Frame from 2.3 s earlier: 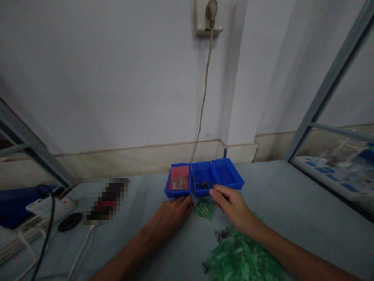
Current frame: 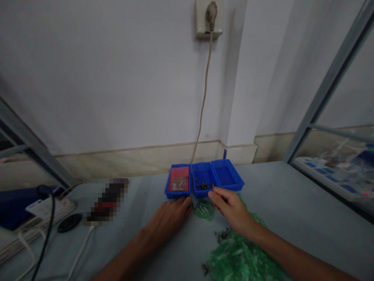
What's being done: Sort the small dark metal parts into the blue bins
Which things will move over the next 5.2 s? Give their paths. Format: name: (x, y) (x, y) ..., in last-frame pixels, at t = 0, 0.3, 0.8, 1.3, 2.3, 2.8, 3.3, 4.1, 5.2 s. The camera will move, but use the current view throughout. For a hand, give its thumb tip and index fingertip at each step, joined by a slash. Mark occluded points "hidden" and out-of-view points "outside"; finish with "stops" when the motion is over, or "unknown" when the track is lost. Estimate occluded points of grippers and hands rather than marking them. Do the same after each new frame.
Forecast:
right hand: (210, 192)/(217, 207) (209, 192)/(217, 208) (209, 193)/(216, 208) (212, 189)/(220, 203) (208, 194)/(211, 192) (210, 189)/(212, 191) (214, 183)/(212, 188) (215, 182)/(213, 187) (213, 185)/(212, 190)

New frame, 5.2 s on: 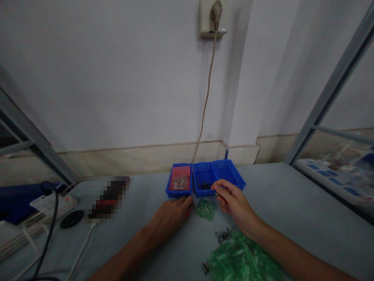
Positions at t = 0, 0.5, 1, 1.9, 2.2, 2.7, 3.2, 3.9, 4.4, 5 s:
small dark metal part: (217, 194) (216, 196) (216, 195) (214, 197) (212, 200) (215, 195) (210, 189) (210, 189) (219, 186) (220, 186)
right hand: (214, 184)/(213, 190) (213, 187)/(212, 191) (213, 186)/(212, 192) (211, 188)/(212, 194) (210, 190)/(210, 197) (214, 187)/(212, 192) (213, 186)/(208, 187) (213, 188)/(212, 188) (218, 181)/(221, 195) unknown

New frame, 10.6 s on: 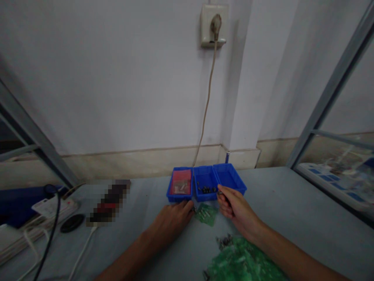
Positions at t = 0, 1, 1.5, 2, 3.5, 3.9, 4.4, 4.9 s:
small dark metal part: (220, 192) (219, 193) (215, 197) (210, 200) (209, 200) (213, 195) (222, 186) (217, 189)
right hand: (218, 186)/(223, 200) (218, 185)/(223, 200) (215, 190)/(216, 198) (208, 201)/(213, 199) (209, 202)/(211, 200) (213, 193)/(212, 194) (222, 183)/(221, 192) (216, 189)/(218, 190)

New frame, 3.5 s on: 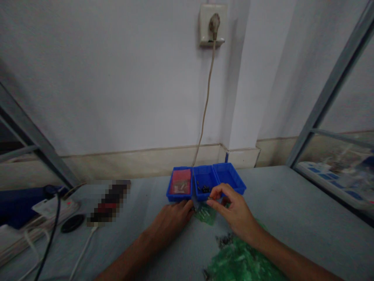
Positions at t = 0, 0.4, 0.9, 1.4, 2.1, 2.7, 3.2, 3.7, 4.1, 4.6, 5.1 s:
small dark metal part: (209, 199) (212, 194) (221, 186) (216, 188) hidden hidden hidden hidden hidden hidden hidden
small dark metal part: hidden hidden hidden hidden hidden hidden hidden hidden (207, 203) (214, 195) (223, 191)
small green plastic bag: hidden hidden hidden hidden hidden (219, 263) (213, 246) stops
right hand: (208, 201)/(211, 199) (213, 193)/(211, 194) (221, 182)/(220, 192) (216, 188)/(217, 189) (214, 199)/(209, 191) (208, 264)/(211, 244) (208, 228)/(212, 228) (208, 231)/(214, 227) (207, 204)/(208, 207) (215, 189)/(216, 197) (220, 181)/(226, 197)

